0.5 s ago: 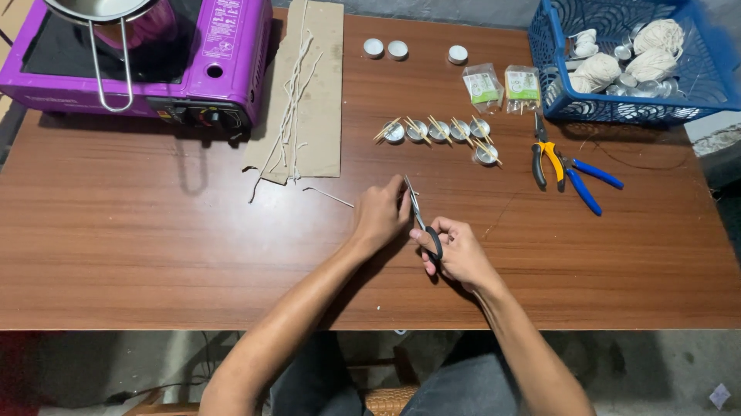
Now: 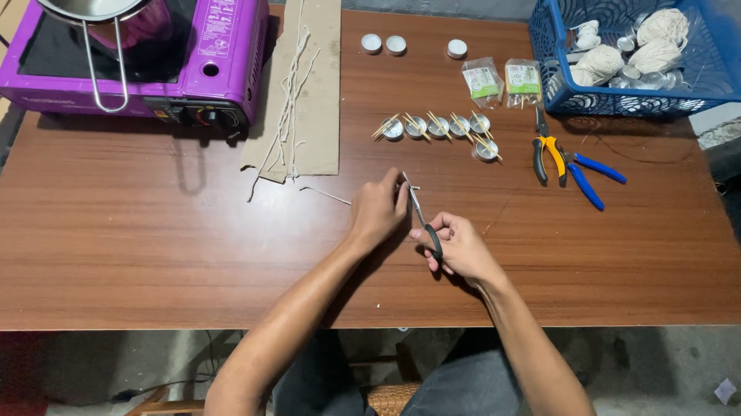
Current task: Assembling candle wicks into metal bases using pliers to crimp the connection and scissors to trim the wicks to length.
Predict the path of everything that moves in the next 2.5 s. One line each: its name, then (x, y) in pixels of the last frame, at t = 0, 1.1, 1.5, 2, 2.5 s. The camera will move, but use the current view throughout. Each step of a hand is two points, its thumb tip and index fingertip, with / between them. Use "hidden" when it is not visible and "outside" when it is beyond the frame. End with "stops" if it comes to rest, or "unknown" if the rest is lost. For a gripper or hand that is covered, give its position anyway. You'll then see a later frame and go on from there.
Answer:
black-handled scissors: (423, 222) (554, 229) (593, 240) stops
long white wick string: (345, 201) (263, 183) (268, 184) (275, 181) (275, 181)
left hand: (407, 188)/(401, 185) (313, 146)/(315, 143) (338, 151)/(338, 137) (348, 186)/(351, 183) (352, 180)/(358, 188)
right hand: (412, 233)/(424, 239) (556, 255)/(587, 249) (586, 261)/(614, 253) (591, 202)/(592, 195) (533, 118)/(521, 107)

